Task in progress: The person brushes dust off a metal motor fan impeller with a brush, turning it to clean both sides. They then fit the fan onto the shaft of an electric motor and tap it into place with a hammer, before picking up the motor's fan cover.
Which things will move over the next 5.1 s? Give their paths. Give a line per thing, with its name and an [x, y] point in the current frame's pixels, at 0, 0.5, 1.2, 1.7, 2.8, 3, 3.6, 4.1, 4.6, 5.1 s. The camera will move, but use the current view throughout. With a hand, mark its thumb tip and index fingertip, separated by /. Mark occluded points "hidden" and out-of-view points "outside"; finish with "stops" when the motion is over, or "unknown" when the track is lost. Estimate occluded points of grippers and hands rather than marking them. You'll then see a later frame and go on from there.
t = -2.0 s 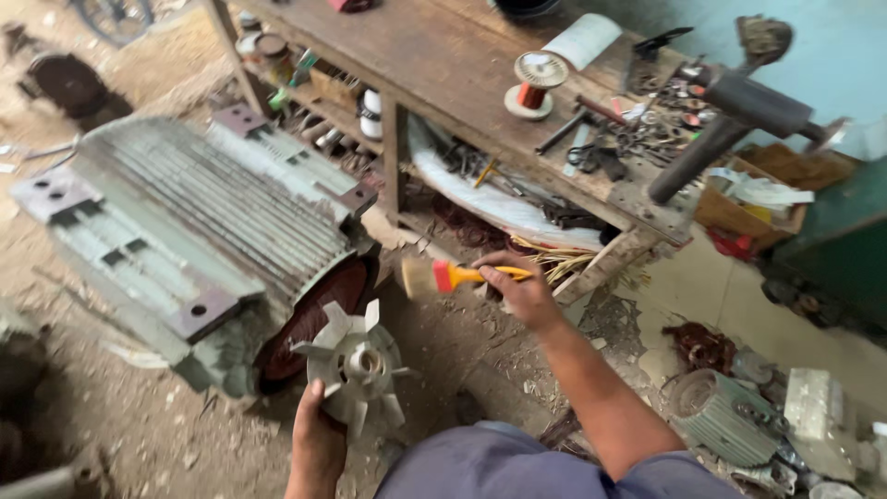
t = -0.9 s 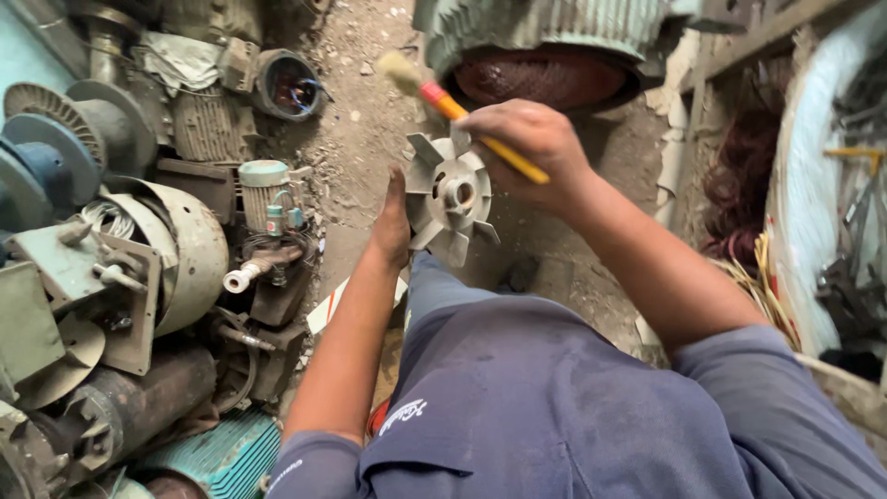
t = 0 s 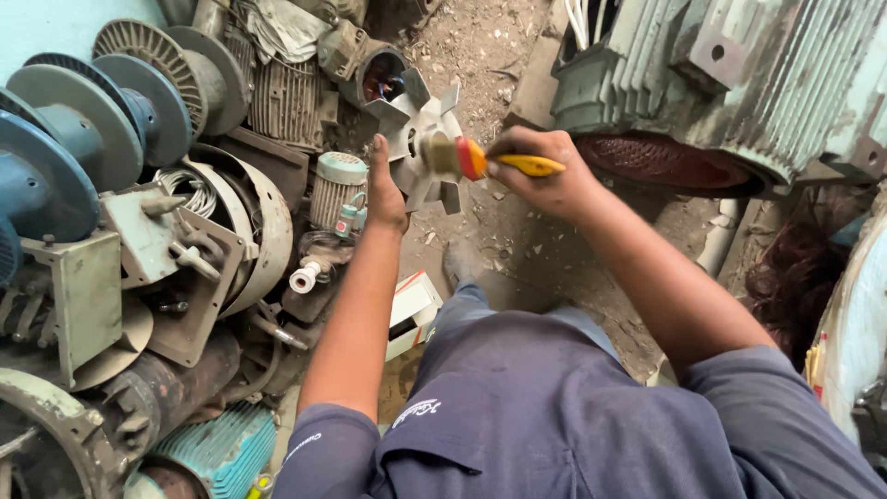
gray metal fan impeller: [421, 143] [413, 126] [387, 98] [402, 101] [416, 121] [417, 119] [409, 110] [391, 80] [444, 42] [481, 20]
yellow and red paintbrush: [488, 161] [475, 148] [480, 161] [467, 127] [499, 106] [527, 51] [544, 77] [512, 99] [576, 101] [541, 95]
left hand: [377, 137]/[406, 124] [364, 126]/[389, 110] [337, 113]/[362, 90] [352, 113]/[378, 94] [346, 115]/[384, 103] [345, 117]/[381, 102] [335, 107]/[370, 93] [317, 85]/[352, 72] [372, 35]/[408, 21] outside
right hand: [488, 174]/[484, 162] [470, 157]/[469, 143] [470, 174]/[473, 161] [467, 100]/[487, 107] [504, 77]/[510, 79] [527, 46]/[530, 53] [532, 95]/[530, 84] [522, 122]/[518, 96] [557, 117]/[565, 106] [533, 124]/[539, 98]

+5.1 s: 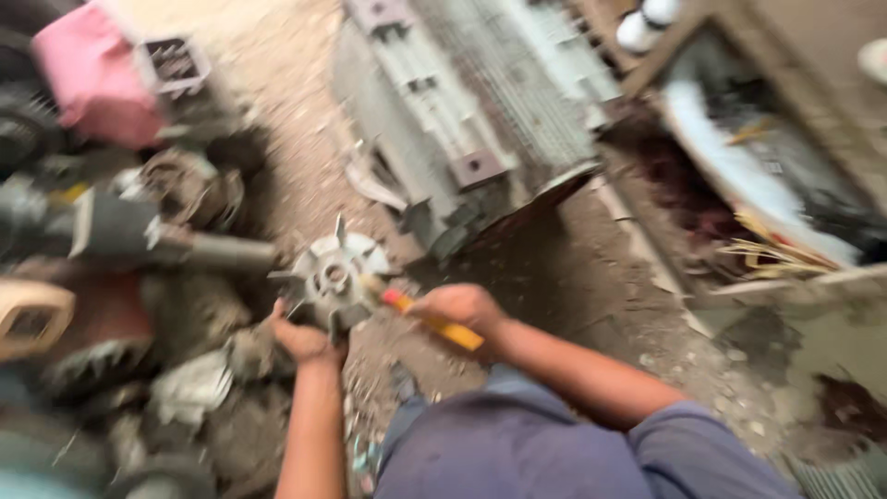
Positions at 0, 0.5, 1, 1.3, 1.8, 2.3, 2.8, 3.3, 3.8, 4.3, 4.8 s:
gray metal fan impeller: [337, 277] [361, 254] [378, 267] [374, 264] [358, 260] [388, 283] [407, 308] [361, 272] [338, 265] [334, 273] [339, 280]
yellow and red paintbrush: [416, 309] [418, 324] [448, 335] [413, 335] [409, 334] [463, 270] [444, 242] [428, 292] [414, 298] [402, 303] [390, 322]
left hand: [276, 302]/[296, 275] [299, 251]/[334, 232] [324, 258]/[362, 250] [318, 257]/[353, 252] [298, 252]/[335, 239] [349, 278]/[382, 273] [381, 327]/[396, 305] [323, 293]/[343, 272] [304, 294]/[321, 272] [296, 295]/[323, 284] [302, 302]/[317, 281]
right hand: [429, 328]/[417, 314] [413, 342]/[419, 335] [441, 351]/[442, 335] [405, 366]/[408, 338] [399, 360]/[408, 336] [450, 278]/[454, 276] [428, 256]/[438, 247] [450, 306]/[434, 291] [430, 321]/[413, 305] [425, 336]/[398, 316] [407, 328]/[391, 317]

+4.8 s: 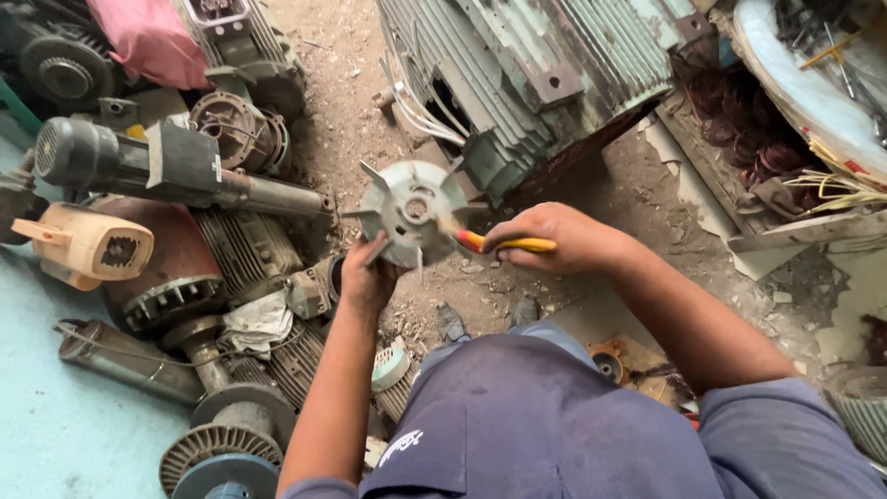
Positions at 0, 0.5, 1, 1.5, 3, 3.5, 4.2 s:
gray metal fan impeller: [414, 212] [420, 209] [400, 167] [383, 156] [379, 126] [377, 113] [405, 123]
yellow and red paintbrush: [488, 244] [492, 185] [468, 182] [496, 154] [415, 135] [417, 134] [475, 123]
left hand: [380, 234]/[391, 214] [398, 234]/[404, 216] [381, 198]/[380, 179] [369, 186]/[365, 169] [356, 146]/[364, 138] [356, 133]/[366, 126] [372, 136]/[389, 132]
right hand: [505, 250]/[489, 238] [492, 193]/[483, 193] [478, 171]/[472, 169] [497, 156]/[488, 155] [423, 126]/[418, 132] [426, 125]/[426, 135] [447, 157]/[465, 125]

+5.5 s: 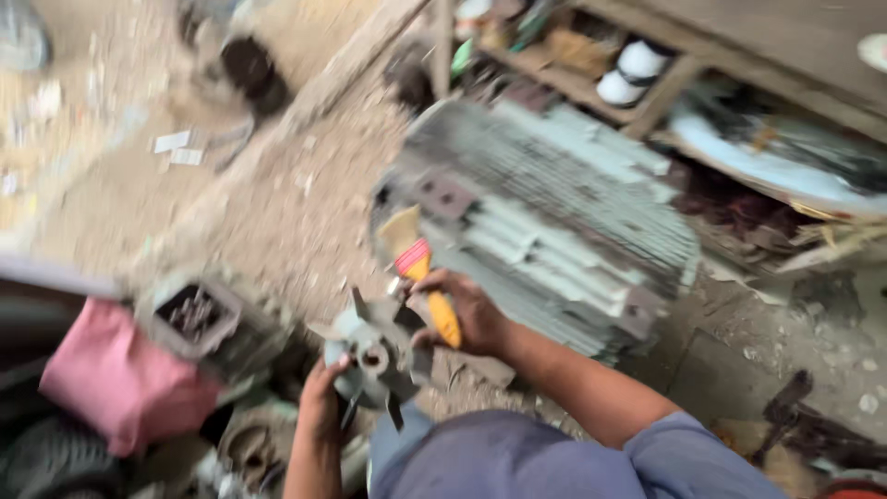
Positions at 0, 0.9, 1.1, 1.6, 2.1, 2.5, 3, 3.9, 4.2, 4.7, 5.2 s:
gray metal fan impeller: [374, 355] [231, 271] [212, 204] [239, 96] [265, 52] [268, 50] [241, 56] [213, 67] [218, 56] [217, 40] [236, 40]
yellow and red paintbrush: [423, 274] [335, 209] [308, 168] [327, 121] [274, 35] [267, 38] [244, 41] [250, 16] [252, 7] [206, 9] [198, 21]
left hand: [343, 359]/[354, 345] [194, 266]/[216, 263] [185, 196]/[199, 199] [219, 79]/[233, 88] [251, 30]/[266, 45] [256, 27]/[272, 42] [227, 33]/[243, 47] [202, 45]/[221, 54] [203, 35]/[221, 46] [200, 18]/[221, 28] [218, 18]/[231, 32]
right hand: [415, 344]/[415, 291] [341, 208]/[337, 209] [314, 167]/[313, 166] [335, 118]/[334, 120] [274, 43]/[280, 36] [259, 56]/[262, 41] [238, 51]/[238, 38] [241, 25]/[245, 15] [244, 14]/[251, 7] [204, 12]/[206, 7] [190, 39]/[193, 27]

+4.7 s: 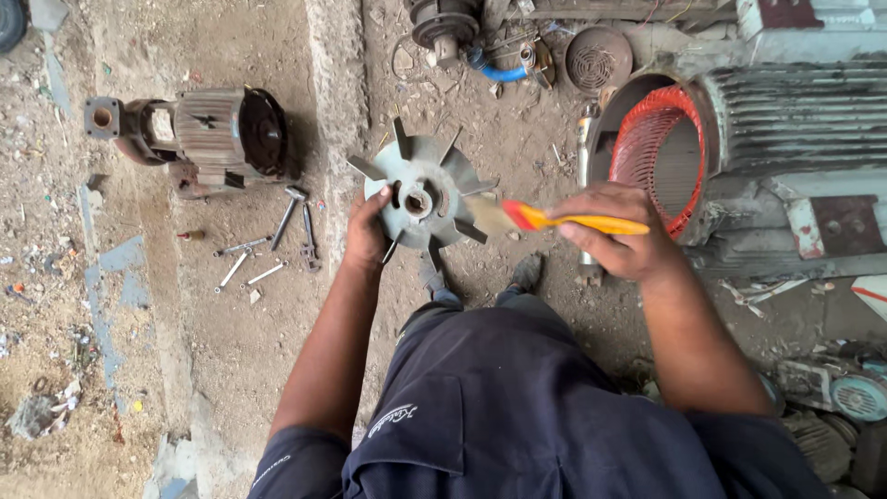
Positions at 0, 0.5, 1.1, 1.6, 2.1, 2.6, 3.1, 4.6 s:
gray metal fan impeller: [420, 195] [418, 171] [408, 171] [413, 165] [427, 163] [433, 146] [423, 132] [428, 135]
yellow and red paintbrush: [549, 219] [483, 221] [498, 219] [493, 213] [521, 203] [481, 213] [501, 178] [483, 204]
left hand: [387, 186]/[397, 172] [385, 163]/[386, 159] [379, 164]/[381, 158] [377, 163]/[381, 155] [394, 163]/[396, 155] [401, 150]/[402, 139] [395, 146]/[395, 131] [414, 163]/[404, 143]
right hand: [554, 226]/[545, 215] [503, 253]/[497, 237] [508, 230]/[505, 220] [505, 239]/[501, 225] [532, 212]/[531, 202] [489, 213]/[494, 213] [500, 191]/[502, 193] [496, 227]/[499, 218]

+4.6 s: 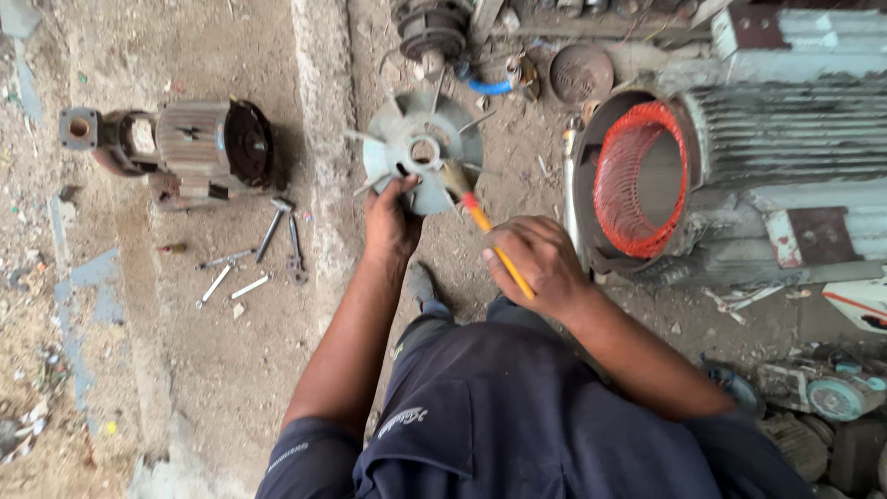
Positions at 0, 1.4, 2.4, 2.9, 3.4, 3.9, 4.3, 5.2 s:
gray metal fan impeller: [423, 151] [429, 152] [429, 152] [420, 168] [439, 198] [439, 228] [482, 217] [468, 200]
yellow and red paintbrush: [482, 222] [493, 211] [522, 170] [624, 169] [531, 199] [523, 162] [533, 144] [568, 134]
left hand: [409, 179]/[398, 159] [422, 177]/[406, 151] [423, 182]/[407, 160] [387, 183]/[393, 167] [405, 203]/[408, 188] [410, 222]/[417, 209] [378, 238]/[449, 208] [452, 222]/[443, 210]
right hand: [495, 244]/[498, 235] [495, 212]/[505, 217] [515, 177]/[522, 189] [649, 171]/[639, 174] [530, 213]/[541, 201] [537, 204]/[530, 178] [523, 166]/[534, 157] [572, 177]/[569, 171]

